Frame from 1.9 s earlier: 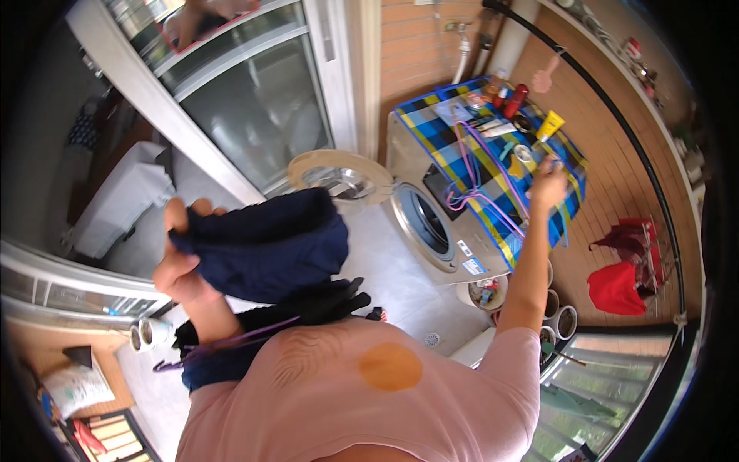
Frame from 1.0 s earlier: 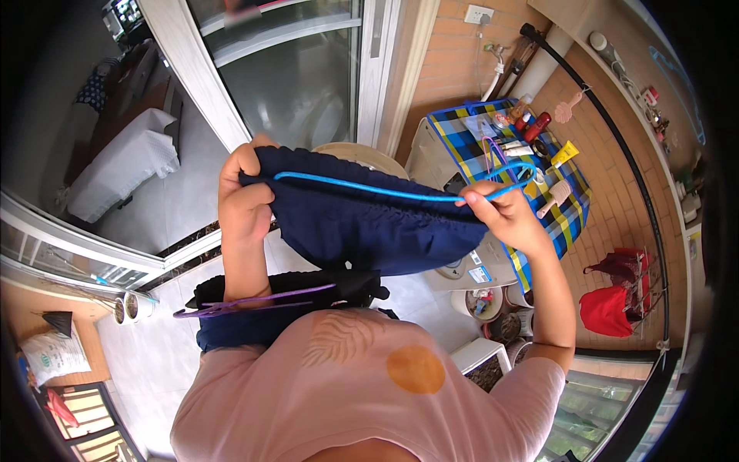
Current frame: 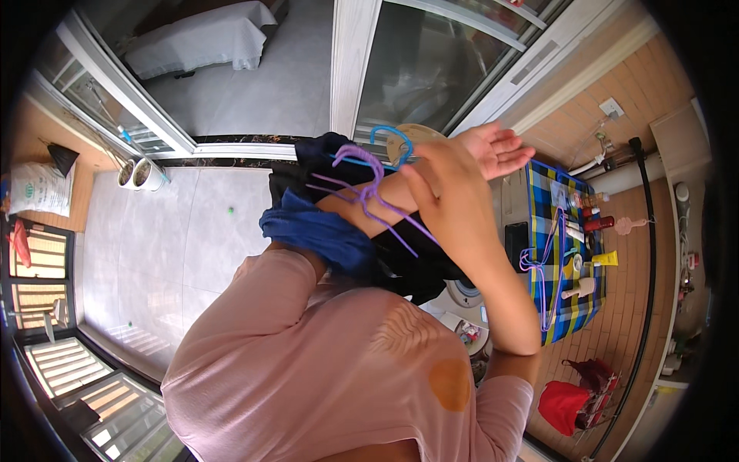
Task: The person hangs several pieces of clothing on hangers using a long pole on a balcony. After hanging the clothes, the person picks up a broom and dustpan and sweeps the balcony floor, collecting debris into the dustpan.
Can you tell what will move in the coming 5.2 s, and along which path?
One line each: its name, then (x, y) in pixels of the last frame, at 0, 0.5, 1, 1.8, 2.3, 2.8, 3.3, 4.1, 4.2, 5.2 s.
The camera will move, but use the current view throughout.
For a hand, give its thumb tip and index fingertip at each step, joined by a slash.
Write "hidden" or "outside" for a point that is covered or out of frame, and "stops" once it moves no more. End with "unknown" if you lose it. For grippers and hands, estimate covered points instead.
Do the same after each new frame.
dark navy trousers: (329, 159) (338, 139) (357, 165) (392, 231) (419, 234) (404, 229) (408, 211) (391, 218) (390, 216) (407, 222)
bright blue wire hanger: (393, 165) (403, 149) (317, 144) (338, 214) (331, 177) (322, 172) (299, 131) (298, 138) stops
royal blue pants: (318, 234) (325, 212) (611, 181) (624, 187) (493, 180) (525, 161) (504, 132) (471, 147) (473, 142) (496, 135)
black clothes on purple hangers: (381, 225) (391, 200) (318, 197) (321, 232) (339, 223) (332, 222) (334, 209) (324, 210) (322, 209) (331, 205)
left hand: (499, 125)/(506, 132) (481, 115)/(482, 119) (384, 85)/(393, 88) (479, 184)/(481, 168) (480, 106)/(487, 102) (479, 145)/(471, 130) (453, 55)/(457, 28) (451, 94)/(458, 94) (441, 74)/(448, 75) (442, 61)/(442, 58)
right hand: (414, 165)/(428, 157) (352, 247)/(358, 210) unknown

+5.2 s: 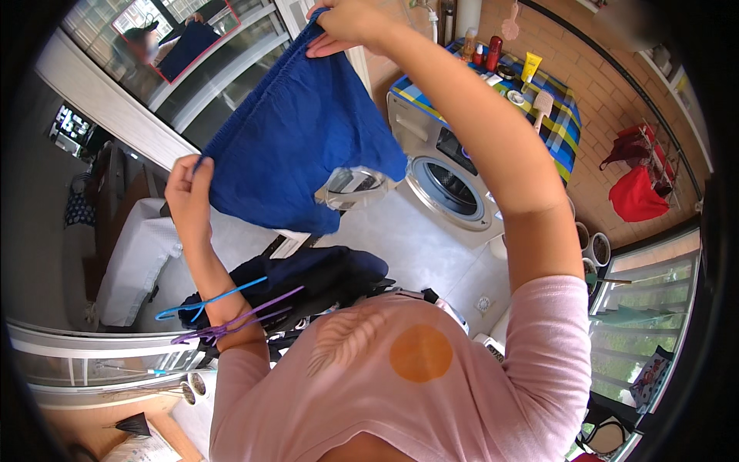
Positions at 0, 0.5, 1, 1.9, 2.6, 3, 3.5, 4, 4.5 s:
dark navy trousers: (318, 268) (309, 275) (343, 278) (435, 177) (452, 153) (431, 163) (349, 213) (275, 269) (293, 289)
bright blue wire hanger: (203, 305) (205, 298) (214, 302) hidden hidden (360, 213) (262, 263) (209, 312) (231, 334)
royal blue pants: (298, 144) (300, 183) (295, 191) (375, 143) (395, 125) (372, 118) (312, 119) (265, 181) (311, 192)
light blue plastic hanger: hidden hidden hidden hidden hidden outside (478, 14) (230, 60) (182, 46)
black clothes on purple hangers: (260, 314) (262, 315) (243, 322) hidden hidden (415, 209) (334, 260) (262, 314) (280, 334)
left hand: (209, 165)/(210, 161) (258, 156)/(252, 132) (226, 170)/(222, 151) (320, 124)/(310, 114) (333, 110)/(313, 107) (302, 89)/(295, 86) (259, 100)/(263, 96) (215, 159)/(229, 147) (223, 182)/(222, 181)
right hand: (311, 23)/(302, 25) (244, 136)/(245, 134) (345, 157)/(341, 150) unknown

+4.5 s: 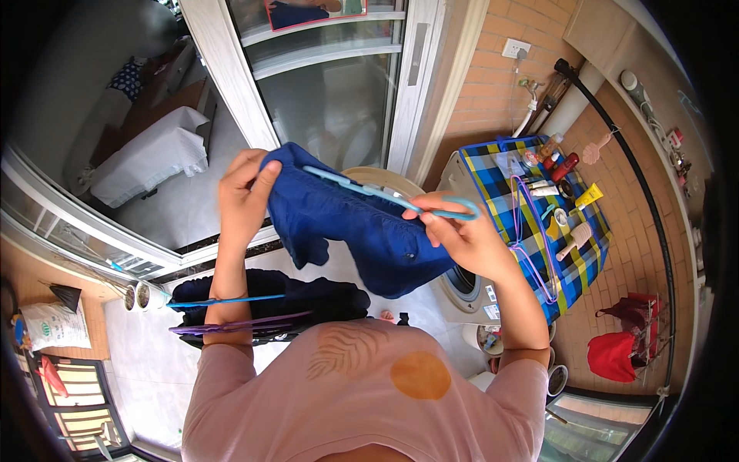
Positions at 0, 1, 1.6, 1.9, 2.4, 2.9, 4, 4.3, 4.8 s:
dark navy trousers: (289, 295) (361, 301) (379, 297) (373, 297) (243, 295) (269, 311) (449, 364) (453, 357) (444, 337)
bright blue wire hanger: (214, 303) (270, 316) (269, 325) (250, 335) (257, 323) (270, 349) (438, 397) (434, 395) hidden
royal blue pants: (352, 225) (412, 272) (398, 242) (380, 238) (389, 300) (399, 347) (517, 388) (496, 390) (480, 381)
light blue plastic hanger: (393, 198) (376, 233) (350, 211) (306, 208) (353, 296) (388, 339) (509, 367) (492, 353) (476, 326)
black clothes on purple hangers: (256, 326) (276, 334) (289, 343) (275, 347) (265, 337) (266, 361) (425, 400) hidden hidden
bunch of pink, purple and blue hangers: (531, 237) (531, 237) (522, 247) (545, 228) (465, 219) (429, 256) (544, 337) (535, 332) (517, 364)
left hand: (278, 165)/(278, 162) (374, 246)/(370, 239) (342, 213)/(336, 206) (298, 212)/(296, 207) (361, 252)/(351, 230) (398, 286)/(399, 280) (524, 337)/(533, 325) (515, 322)/(520, 307) (500, 306)/(505, 286)
right hand: (428, 221)/(413, 208) (402, 242)/(398, 232) (520, 263)/(525, 254) (540, 241)/(542, 238) (481, 234)/(476, 231) (438, 278)/(433, 275) (523, 334)/(523, 325) (494, 338)/(500, 326) (482, 322)/(489, 313)

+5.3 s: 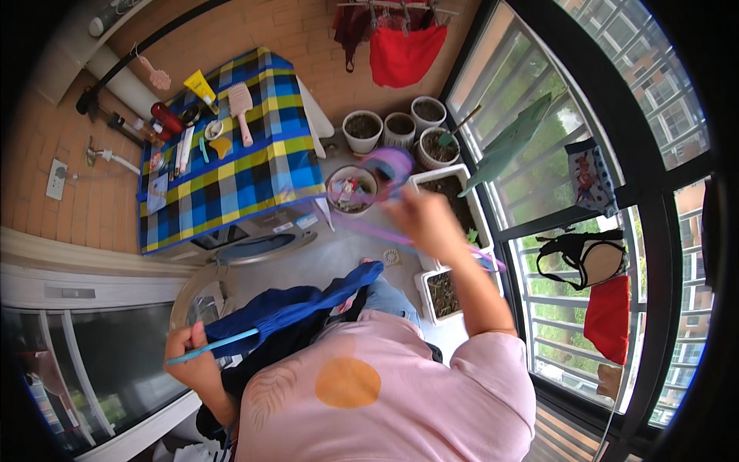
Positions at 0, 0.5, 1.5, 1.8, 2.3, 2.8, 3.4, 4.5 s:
dark navy trousers: (248, 367) (308, 274) (377, 189) (405, 156) (394, 201) (384, 399) outside outside
bright blue wire hanger: hidden hidden hidden hidden (448, 285) (407, 461) outside outside
royal blue pants: (289, 310) (270, 257) (391, 116) (387, 115) (356, 136) (317, 331) outside outside
light blue plastic hanger: (208, 348) (192, 305) (324, 133) (326, 135) (288, 176) (269, 343) outside outside
black clothes on purple hangers: hidden hidden hidden hidden (441, 226) (422, 425) outside outside
bunch of pink, purple and blue hangers: (404, 214) (579, 38) (514, 26) (513, 27) outside hidden hidden hidden
left hand: (199, 320)/(195, 332) (173, 285)/(174, 294) (297, 114)/(292, 125) (290, 110)/(293, 128) (267, 184)/(260, 169) (282, 378)/(261, 381) outside outside
right hand: (395, 208)/(408, 209) (584, 19)/(590, 30) (514, 21)/(519, 28) (519, 12)/(525, 15) outside (308, 287)/(289, 280) outside outside

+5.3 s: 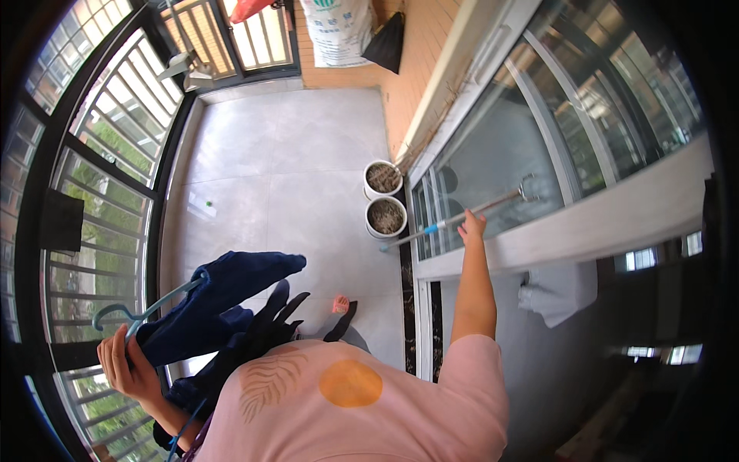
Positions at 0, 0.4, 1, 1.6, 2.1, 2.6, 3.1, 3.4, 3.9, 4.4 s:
dark navy trousers: (237, 352) (201, 290) (100, 173) (135, 75) (187, 49) (222, 1) (211, 37) (194, 64) (157, 92) (155, 103)
bright blue wire hanger: (182, 430) (133, 358) (76, 188) (109, 86) (168, 46) outside (191, 17) (159, 53) (122, 95) (115, 110)
royal blue pants: (214, 303) (206, 227) (166, 95) (206, 30) outside outside hidden hidden hidden hidden
light blue plastic hanger: (144, 315) (143, 216) (147, 48) outside outside hidden hidden hidden hidden hidden
black clothes on purple hangers: (202, 430) (171, 348) (103, 197) (129, 92) (173, 68) (195, 31) (190, 62) (166, 88) (135, 113) (132, 126)
metal clothes pole with blue grips: (453, 221) (443, 211) (264, 148) (272, 90) (289, 28) outside hidden hidden hidden hidden
left hand: (126, 335)/(119, 327) (125, 233)/(119, 223) (126, 75)/(122, 69) (174, 13)/(171, 9) outside outside outside outside (182, 19)/(185, 19) (168, 38)/(170, 37)
right hand: (466, 210)/(479, 214) (453, 202)/(461, 198) (248, 167)/(244, 161) (262, 93)/(250, 96) (273, 99)/(277, 99) (318, 171)/(321, 173) outside outside unknown

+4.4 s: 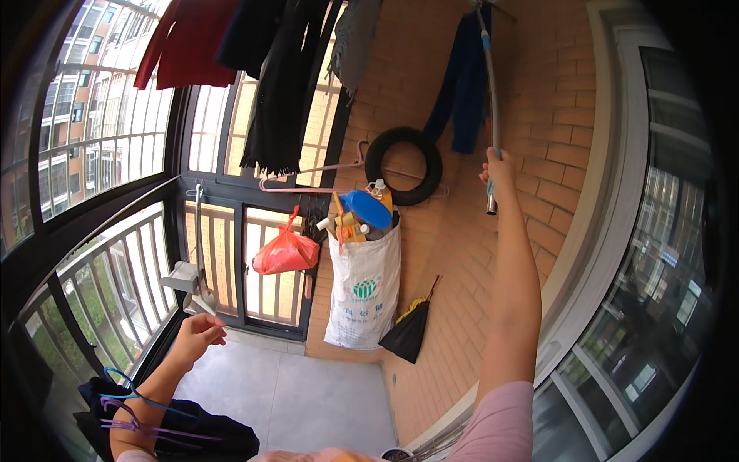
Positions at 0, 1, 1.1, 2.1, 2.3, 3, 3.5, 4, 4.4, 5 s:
dark navy trousers: (202, 425) (275, 432) (278, 433) (309, 393) (298, 356) (309, 344) (353, 285) (416, 219) (421, 143) (404, 63)
bright blue wire hanger: (136, 394) (223, 389) (228, 387) (313, 298) (320, 252) (320, 240) (373, 128) (419, 46) hidden hidden
black clothes on purple hangers: (167, 439) (241, 444) (244, 445) (223, 445) (240, 431) (250, 432) (265, 440) (305, 424) (251, 435) (174, 441)
metal clothes pole with blue grips: (492, 92) (257, 348) (251, 353) (459, 365) (426, 390) (370, 401) (389, 363) (413, 306) (464, 143) (436, 67)
left hand: (220, 327)/(223, 327) (315, 356)/(317, 355) (320, 358)/(322, 357) (293, 299)/(309, 293) (299, 253)/(314, 246) (298, 238)/(317, 228) (397, 372)/(407, 353) (427, 263)/(439, 238) (373, 344)/(386, 321) (216, 341)/(220, 342)
right hand: (490, 147)/(488, 153) (276, 412)/(268, 403) (273, 415)/(265, 407) (443, 412)/(446, 401) (424, 449)/(412, 444) outside (374, 429)/(377, 419) outside (436, 326)/(434, 322) (429, 154)/(431, 147)

